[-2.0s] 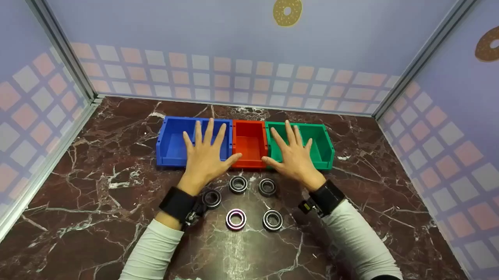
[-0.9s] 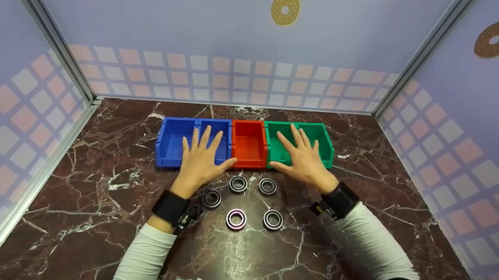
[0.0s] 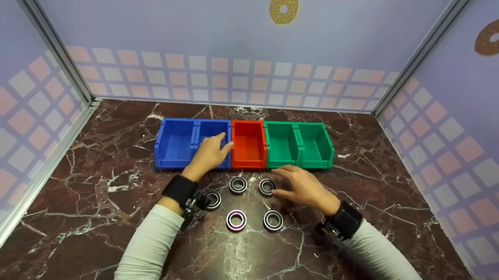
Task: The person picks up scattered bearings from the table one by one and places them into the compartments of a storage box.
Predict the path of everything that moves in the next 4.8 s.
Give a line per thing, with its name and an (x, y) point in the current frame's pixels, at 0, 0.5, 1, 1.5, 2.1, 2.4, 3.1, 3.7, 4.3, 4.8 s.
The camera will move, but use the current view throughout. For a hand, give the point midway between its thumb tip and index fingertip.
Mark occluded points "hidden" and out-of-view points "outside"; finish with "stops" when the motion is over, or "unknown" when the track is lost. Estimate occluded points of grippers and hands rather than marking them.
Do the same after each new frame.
black and silver ball bearing: (267, 187) (267, 187) (267, 187) (266, 188) (266, 188) (267, 188) (271, 182) (278, 171) (283, 160) (289, 151)
right hand: (270, 178) (264, 183) (261, 185) (260, 187) (259, 187) (260, 187) (265, 180) (270, 171) (275, 158) (281, 150)

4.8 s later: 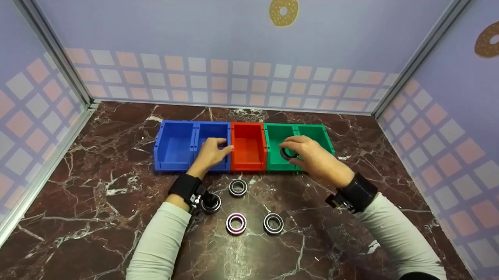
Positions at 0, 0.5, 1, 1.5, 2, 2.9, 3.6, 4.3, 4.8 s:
black and silver ball bearing: (289, 152) (296, 144) (303, 139) (308, 136) (311, 136) (311, 139) (310, 142) (309, 145) (309, 146)
right hand: (281, 151) (288, 143) (294, 138) (300, 135) (302, 134) (304, 138) (303, 140) stops

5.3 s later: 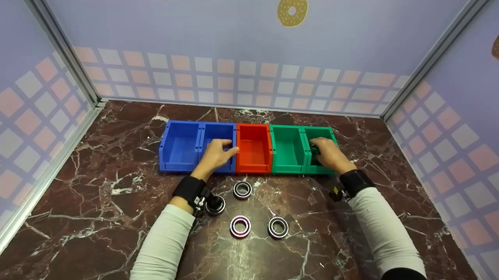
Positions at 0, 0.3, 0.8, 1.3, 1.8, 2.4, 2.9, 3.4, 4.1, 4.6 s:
right hand: (309, 145) (309, 145) (309, 147) (310, 148) (309, 150) (310, 150) (309, 150) (310, 143) (300, 150) (278, 178)

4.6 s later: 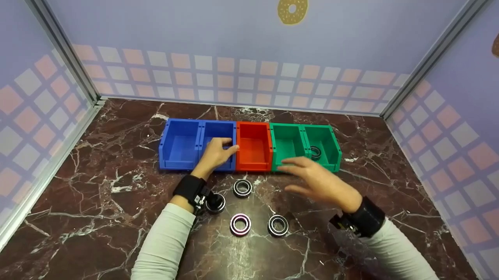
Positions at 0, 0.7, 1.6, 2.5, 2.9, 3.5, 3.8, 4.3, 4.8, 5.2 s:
black and silver ball bearing: (278, 226) (278, 226) (277, 227) (277, 228) (277, 228) (277, 228) (278, 226) (278, 222) (279, 215) (280, 208)
right hand: (279, 175) (264, 216) (267, 232) (270, 231) (271, 230) (271, 230) (271, 228) (272, 223) (272, 217) (274, 208)

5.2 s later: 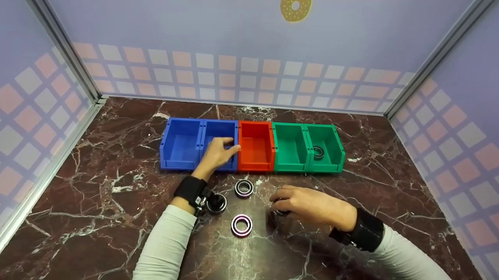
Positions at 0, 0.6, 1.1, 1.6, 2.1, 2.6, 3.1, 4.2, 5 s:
black and silver ball bearing: (282, 208) (284, 201) (287, 194) (288, 185) (292, 174) (293, 166) (293, 160) (293, 148) (292, 143)
right hand: (276, 209) (276, 202) (278, 198) (278, 185) (282, 176) (285, 168) (284, 162) (285, 150) (284, 145)

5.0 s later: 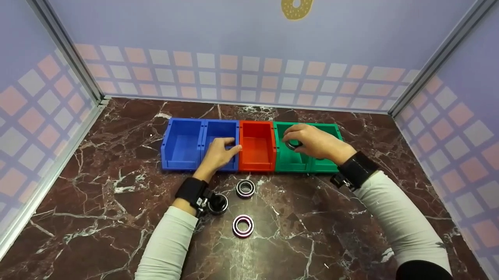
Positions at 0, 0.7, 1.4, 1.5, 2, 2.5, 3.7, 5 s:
black and silver ball bearing: (294, 143) (293, 142) (290, 144) (290, 144) (289, 146) (288, 148) (287, 151) (287, 154)

